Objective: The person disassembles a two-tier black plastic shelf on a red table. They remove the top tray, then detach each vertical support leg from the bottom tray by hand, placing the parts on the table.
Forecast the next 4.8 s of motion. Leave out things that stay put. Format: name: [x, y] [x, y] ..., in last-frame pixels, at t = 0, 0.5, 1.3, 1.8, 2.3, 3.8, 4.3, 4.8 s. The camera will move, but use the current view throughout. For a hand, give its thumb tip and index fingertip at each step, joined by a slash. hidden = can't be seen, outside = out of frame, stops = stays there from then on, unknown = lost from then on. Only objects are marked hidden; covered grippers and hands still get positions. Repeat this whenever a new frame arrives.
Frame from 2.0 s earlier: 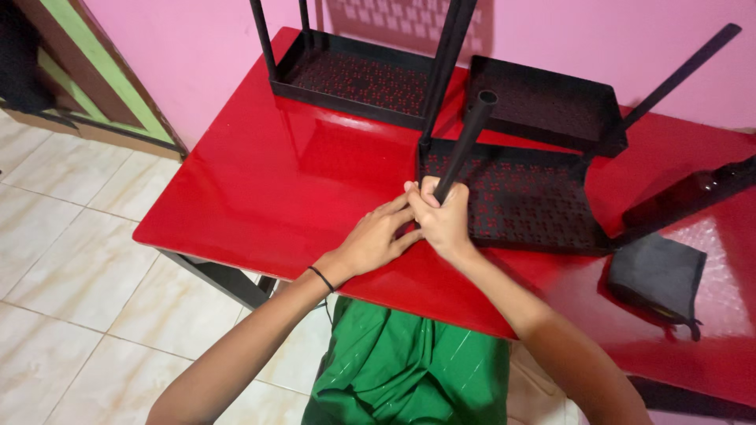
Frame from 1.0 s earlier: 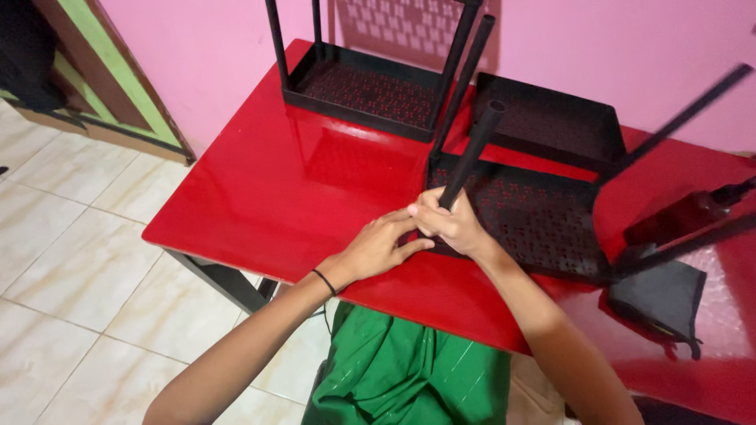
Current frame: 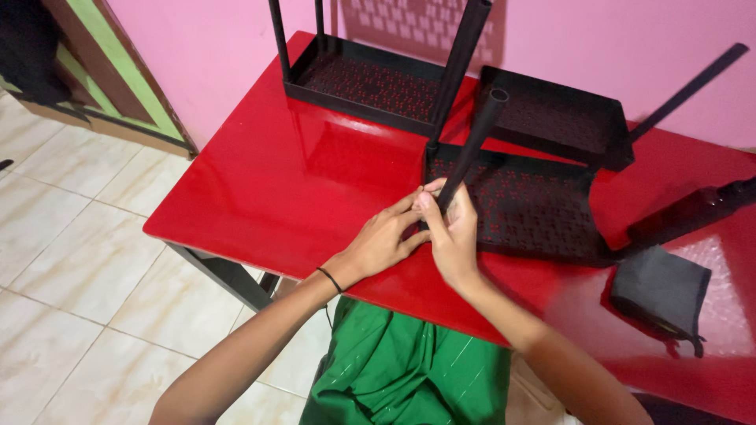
black plastic tube leg: [465, 159] [469, 152] [467, 158] [468, 160] [469, 157] [490, 140] [519, 94] [511, 97]
left hand: [430, 237]/[433, 211] [431, 237]/[431, 215] [428, 236]/[434, 206] [430, 238]/[433, 213] [431, 233]/[436, 209] [431, 237]/[432, 219] [434, 235]/[428, 219] [462, 199]/[458, 166]
right hand: [425, 199]/[429, 194] [419, 185]/[444, 207] [419, 198]/[430, 198] [423, 200]/[437, 211] [422, 192]/[431, 205] [423, 181]/[455, 202] [509, 120]/[507, 103] [506, 111]/[520, 100]

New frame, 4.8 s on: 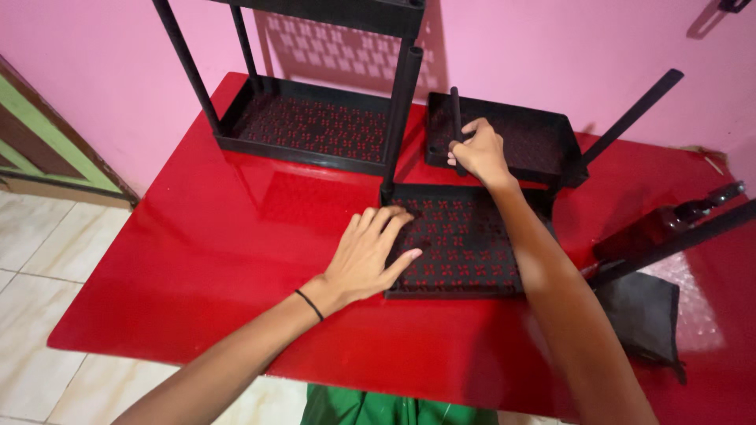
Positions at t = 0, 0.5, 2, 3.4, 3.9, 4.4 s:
black plastic tube leg: [457, 130] [464, 132] [500, 123] [501, 107] stops
left hand: [417, 253]/[409, 217] [417, 245]/[411, 214] [462, 133]/[462, 118] [454, 141]/[456, 133] [463, 146]/[461, 127] [463, 137]/[460, 110]
right hand: [454, 145]/[466, 131] [493, 148]/[494, 136] [486, 137]/[491, 128] [482, 130]/[493, 103] [484, 133]/[498, 105] [499, 110]/[497, 97]

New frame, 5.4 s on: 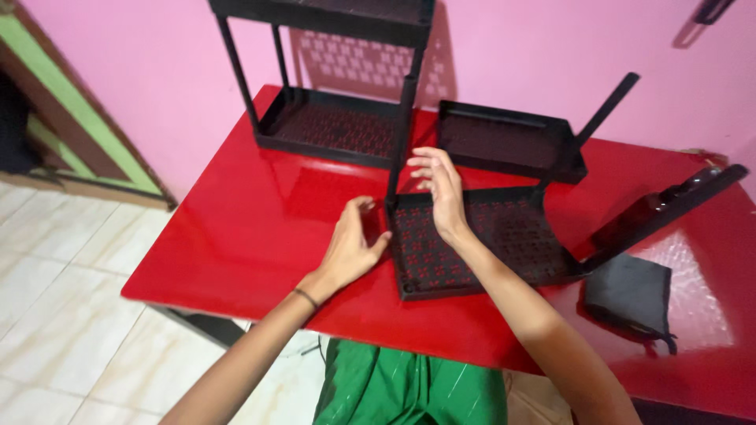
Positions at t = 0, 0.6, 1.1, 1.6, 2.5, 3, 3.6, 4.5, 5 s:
black plastic tube leg: [399, 142] [402, 143] [409, 147] [403, 147] [415, 149] [413, 153] [410, 155] [422, 157] [419, 154]
black perforated shelf tray with upright legs: [482, 241] [481, 244] [483, 244] [481, 241] [490, 244] [491, 251] [488, 248] [492, 253] [492, 256]
left hand: [386, 232]/[367, 201] [388, 218]/[384, 203] [388, 226]/[384, 207] [384, 217]/[376, 206] [388, 216]/[386, 208] [386, 227]/[388, 218] [394, 241]/[382, 217] [390, 237]/[381, 211] [390, 230]/[379, 203]
right hand: [435, 162]/[418, 153] [389, 188]/[381, 173] [387, 196]/[380, 180] [373, 168]/[377, 183] [377, 167]/[382, 189] [371, 157]/[387, 189] [373, 168]/[381, 185] [374, 174]/[394, 195] [385, 172]/[383, 185]

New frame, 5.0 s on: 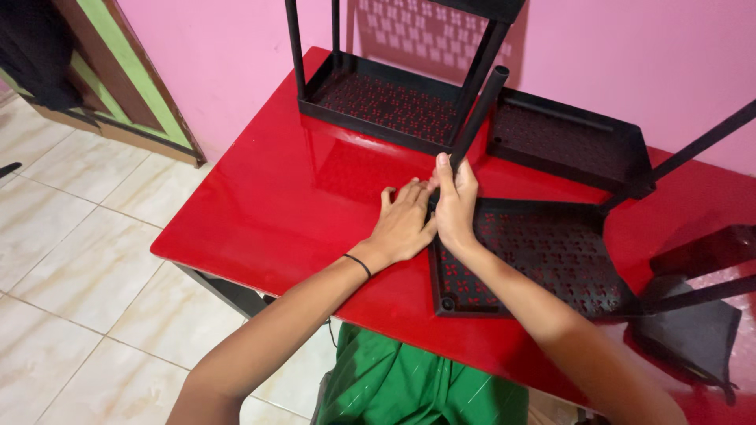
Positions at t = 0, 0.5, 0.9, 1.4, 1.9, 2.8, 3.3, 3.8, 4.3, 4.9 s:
black perforated shelf tray with upright legs: [532, 257] [531, 255] [528, 254] [529, 246] [527, 249] [511, 275] [530, 238] [517, 267] stops
left hand: [435, 218]/[425, 187] [431, 219]/[427, 193] [432, 218]/[428, 185] [430, 215]/[425, 190] [432, 214]/[420, 185] [424, 227]/[421, 189] [438, 232]/[417, 189] [424, 230]/[419, 195] stops
right hand: [443, 156]/[438, 170] [422, 159]/[440, 181] [424, 165]/[432, 173] [424, 154]/[435, 176] [426, 157]/[432, 175] [415, 173]/[440, 184] [415, 168]/[437, 186] [415, 176]/[442, 185] [423, 157]/[434, 172] [421, 161]/[448, 175]

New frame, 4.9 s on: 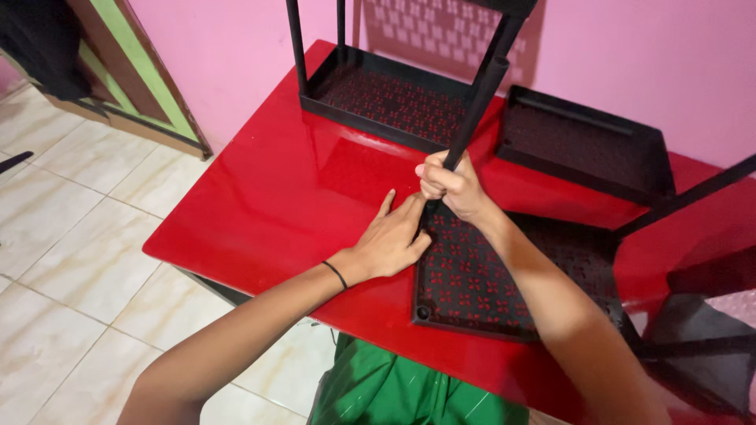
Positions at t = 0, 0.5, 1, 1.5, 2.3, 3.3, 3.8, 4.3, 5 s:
right hand: [419, 165]/[448, 180] [411, 174]/[433, 174] [410, 163]/[433, 170] [414, 152]/[438, 179] [407, 170]/[426, 172] [404, 176]/[425, 171] [408, 160]/[435, 175] [413, 167]/[426, 175] [415, 170]/[440, 179]

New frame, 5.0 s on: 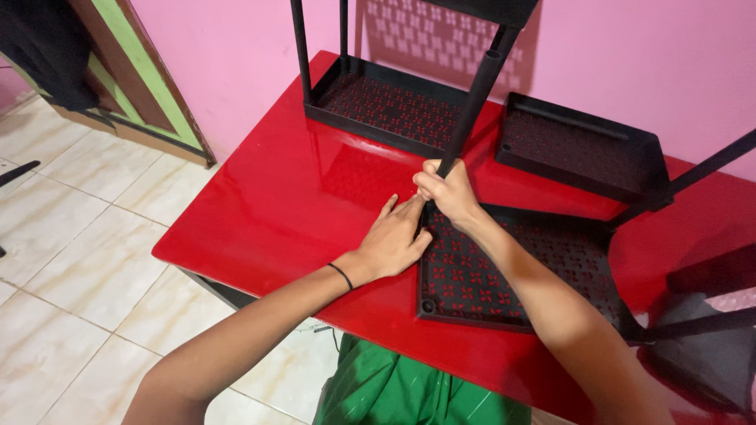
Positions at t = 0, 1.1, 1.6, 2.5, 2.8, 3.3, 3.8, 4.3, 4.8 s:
black plastic tube leg: [462, 130] [461, 134] [454, 124] [483, 125] [536, 78] [483, 132] [471, 180] [543, 181] [577, 160]
left hand: [426, 232]/[421, 197] [431, 210]/[425, 195] [431, 210]/[425, 195] [432, 208]/[428, 195] [430, 208]/[427, 196] [431, 207]/[427, 190] [432, 195]/[413, 159] [508, 199]/[527, 165] [542, 164]/[566, 141]
right hand: [419, 177]/[443, 185] [419, 151]/[430, 182] [413, 154]/[431, 178] [442, 132]/[453, 157] [460, 101]/[485, 125] [456, 164]/[468, 172] [505, 198]/[492, 190] [570, 182]/[562, 187] [602, 176]/[630, 139]

